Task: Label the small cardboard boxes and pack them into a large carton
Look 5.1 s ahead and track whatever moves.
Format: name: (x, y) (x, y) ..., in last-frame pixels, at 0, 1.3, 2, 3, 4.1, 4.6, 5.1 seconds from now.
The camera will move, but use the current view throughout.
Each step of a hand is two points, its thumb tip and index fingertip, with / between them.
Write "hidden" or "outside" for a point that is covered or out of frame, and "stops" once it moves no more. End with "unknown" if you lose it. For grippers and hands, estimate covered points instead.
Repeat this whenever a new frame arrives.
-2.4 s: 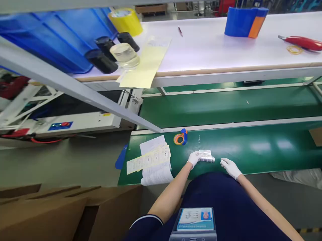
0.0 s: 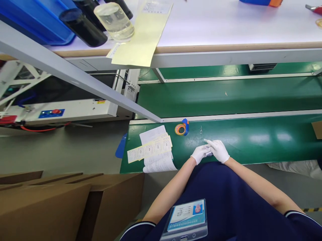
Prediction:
roll of white labels: (208, 151) (211, 150) (211, 149) (210, 149) (206, 145) stops
small cardboard box: (317, 129) (317, 129) (317, 129) (317, 129) (282, 122) (286, 127) (292, 125)
left hand: (211, 150)/(212, 147) (209, 150)/(210, 144) (210, 150)/(210, 146) (208, 147)/(207, 147) (197, 141)/(191, 138) (236, 142)/(229, 136) (241, 143)/(232, 136)
right hand: (210, 147)/(205, 141) (215, 147)/(215, 137) (213, 147)/(214, 137) (214, 145)/(217, 136) (280, 120)/(287, 111) (265, 126)/(275, 117) (264, 134)/(260, 127)

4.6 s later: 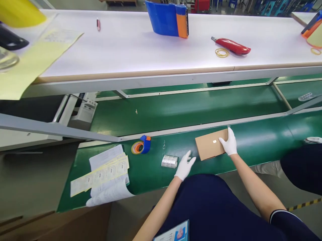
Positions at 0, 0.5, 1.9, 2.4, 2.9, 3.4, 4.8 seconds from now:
small cardboard box: (212, 144) (207, 144) (205, 144) (206, 144) (213, 141) stops
left hand: (193, 158)/(189, 151) (197, 158)/(192, 150) (197, 159)/(192, 150) (190, 145)/(187, 140) (195, 136)/(195, 129) (194, 135)/(191, 129) (192, 135)/(190, 129)
right hand: (221, 137)/(229, 127) (217, 146)/(215, 138) (218, 144)/(223, 132) (215, 136)/(220, 128) (211, 132)/(216, 122) stops

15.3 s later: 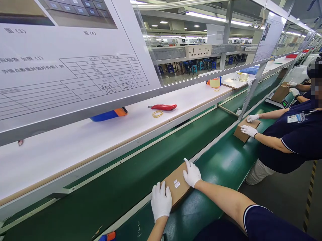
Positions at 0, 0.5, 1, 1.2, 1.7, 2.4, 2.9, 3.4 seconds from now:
small cardboard box: (247, 129) (247, 129) (247, 129) (247, 129) (237, 146) (225, 167) (202, 212) (198, 206)
left hand: (167, 188)/(164, 182) (166, 188)/(164, 183) (167, 188)/(164, 182) (167, 188)/(164, 183) (167, 188)/(165, 183) (169, 188)/(167, 181) (180, 219)/(168, 220) (174, 214)/(165, 209)

